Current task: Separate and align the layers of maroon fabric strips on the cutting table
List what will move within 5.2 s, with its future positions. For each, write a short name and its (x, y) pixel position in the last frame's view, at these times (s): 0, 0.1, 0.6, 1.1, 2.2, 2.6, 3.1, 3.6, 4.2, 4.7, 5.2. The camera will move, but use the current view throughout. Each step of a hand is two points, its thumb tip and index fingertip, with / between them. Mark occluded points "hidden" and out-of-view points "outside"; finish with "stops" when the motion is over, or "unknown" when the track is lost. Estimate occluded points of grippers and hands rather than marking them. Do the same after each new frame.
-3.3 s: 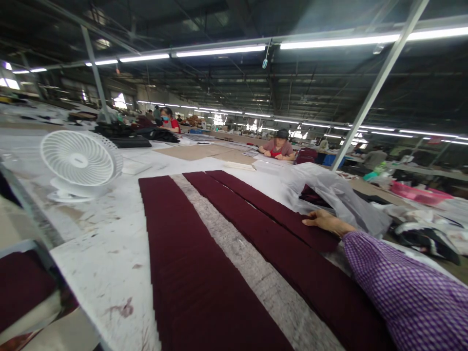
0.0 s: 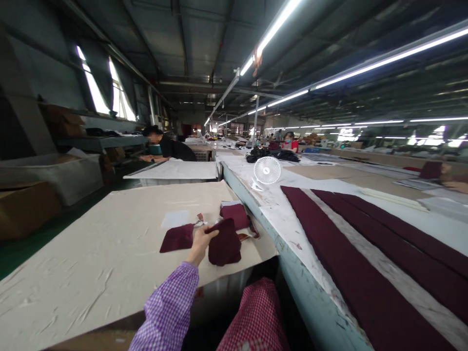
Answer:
stack of maroon fabric pieces: hidden (223, 230) outside outside outside outside outside outside (387, 350) outside outside
maroon pocket-shaped fabric piece: (224, 244) (227, 246) (227, 262) stops
left hand: (220, 230)/(218, 229) (222, 222)/(216, 222) (353, 324)/(321, 292) (367, 327)/(362, 309) (368, 339)/(354, 322) (364, 335)/(356, 319) (359, 326)/(353, 310) (353, 322)/(343, 298) (349, 318)/(346, 300) (362, 328)/(357, 309) (359, 335)/(357, 316)

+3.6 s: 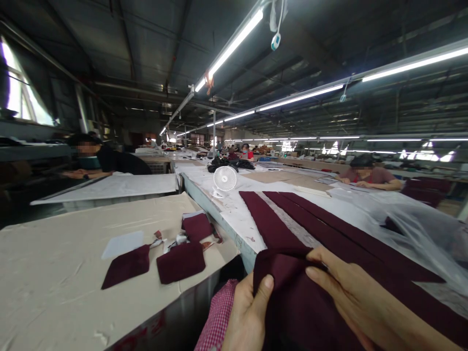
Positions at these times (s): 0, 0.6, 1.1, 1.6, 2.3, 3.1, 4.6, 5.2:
stack of maroon fabric pieces: (291, 294) (284, 279) (284, 284) (285, 291) (285, 293) (284, 298) (278, 294) (273, 297)
left hand: (269, 271)/(270, 262) (265, 268)/(268, 260) (269, 269)/(272, 262) (269, 275)/(272, 266) (268, 277)/(277, 268) (270, 278)/(278, 270) (267, 269)/(269, 263) (262, 269)/(270, 264)
right hand: (304, 269)/(308, 274) (295, 274)/(294, 283) (294, 272)/(289, 282) (305, 264)/(295, 256) (301, 270)/(318, 288) (297, 286)/(311, 302) (288, 282)/(307, 299) (281, 296)/(312, 308)

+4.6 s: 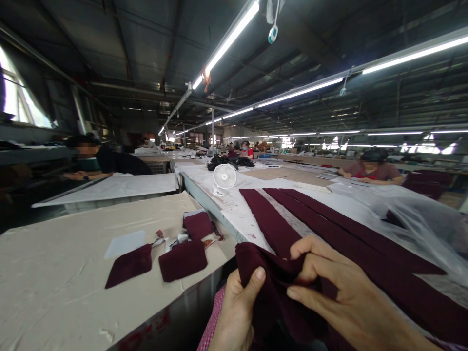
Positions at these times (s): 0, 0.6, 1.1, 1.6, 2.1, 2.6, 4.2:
stack of maroon fabric pieces: (279, 291) (274, 294) (274, 283) (269, 289) (275, 280) (271, 272) (246, 267)
left hand: (268, 266)/(270, 260) (263, 266)/(271, 260) (260, 263)/(263, 258) (260, 263)/(267, 257) (256, 263)/(260, 261) (254, 260)/(260, 256) (228, 251)/(236, 247)
right hand: (289, 278)/(308, 295) (282, 292)/(313, 303) (289, 267)/(291, 281) (289, 283)/(287, 292) (296, 275)/(293, 264) unknown

